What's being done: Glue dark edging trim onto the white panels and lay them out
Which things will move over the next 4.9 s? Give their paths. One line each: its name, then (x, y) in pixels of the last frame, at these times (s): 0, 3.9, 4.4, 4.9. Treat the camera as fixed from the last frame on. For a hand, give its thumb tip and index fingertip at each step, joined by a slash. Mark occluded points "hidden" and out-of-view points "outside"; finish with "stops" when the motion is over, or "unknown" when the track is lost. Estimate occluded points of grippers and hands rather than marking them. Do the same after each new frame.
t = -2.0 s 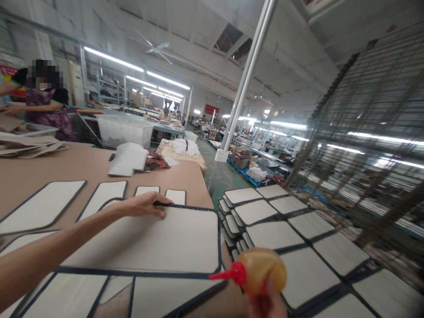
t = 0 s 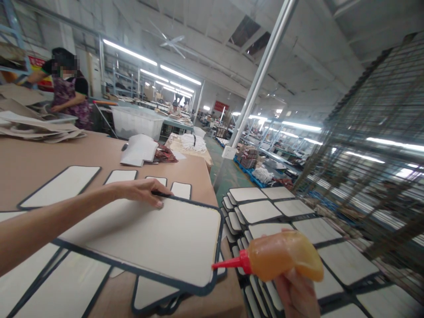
amber glue bottle with red nozzle: (280, 256) (219, 256) (225, 246) (232, 236)
white panel with dark trim: (149, 237) (162, 217) (162, 205) (166, 205)
left hand: (163, 208)/(170, 209) (165, 196)/(161, 198) (164, 187)/(158, 193) (167, 188)/(162, 191)
right hand: (284, 258)/(283, 233) (223, 260)/(227, 251) unknown

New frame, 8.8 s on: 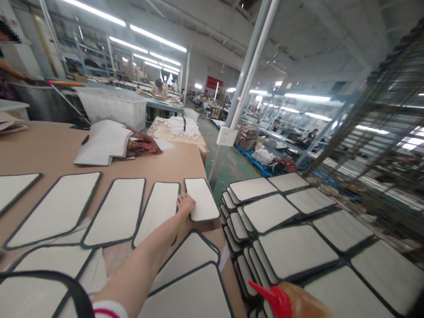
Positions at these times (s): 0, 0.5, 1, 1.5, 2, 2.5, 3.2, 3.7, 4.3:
white panel with dark trim: (187, 297) (178, 302) (159, 313) outside outside outside outside outside outside
left hand: (197, 201)/(194, 196) (205, 260)/(203, 245) (201, 296)/(212, 281) unknown

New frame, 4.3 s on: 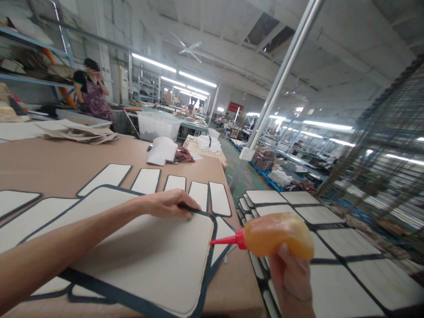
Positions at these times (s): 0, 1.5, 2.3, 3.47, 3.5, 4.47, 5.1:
amber glue bottle with red nozzle: (275, 236) (270, 251) (273, 233) (256, 222) (256, 222) (256, 237) (257, 245)
white panel with dark trim: (129, 252) (130, 236) (166, 241) (166, 241) (165, 241) (167, 242) (169, 242)
left hand: (189, 219)/(197, 223) (184, 200)/(188, 202) (190, 196)/(186, 200) (184, 194)/(183, 195) (185, 194)/(183, 195) (195, 188)/(193, 191) (197, 185)/(194, 188)
right hand: (277, 240)/(286, 218) (268, 258)/(283, 238) (276, 233)/(287, 226) (260, 219)/(264, 214) (259, 220)/(263, 215) (258, 236)/(264, 227) (259, 246)/(266, 234)

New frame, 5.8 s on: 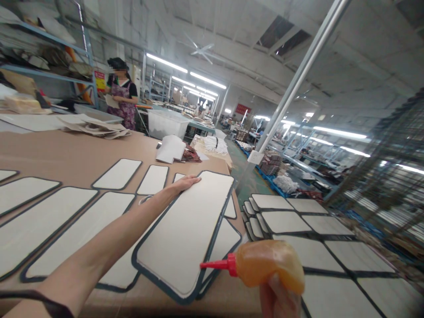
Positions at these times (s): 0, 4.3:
amber glue bottle with red nozzle: (267, 264) (279, 277)
white panel with dark trim: (187, 231) (179, 221)
left hand: (204, 180)/(201, 182) (199, 207)/(204, 205)
right hand: (268, 272)/(278, 252) (292, 279)/(278, 267)

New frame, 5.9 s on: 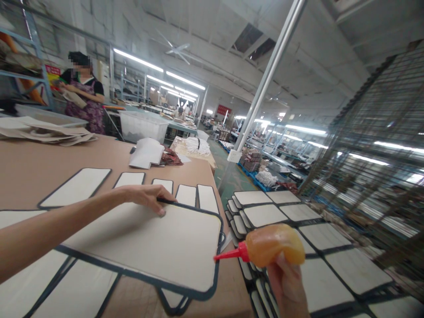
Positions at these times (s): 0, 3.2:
amber glue bottle with red nozzle: (272, 246) (251, 255)
white panel with dark trim: (146, 243) (158, 249)
right hand: (277, 246)/(279, 227) (251, 256)/(263, 247)

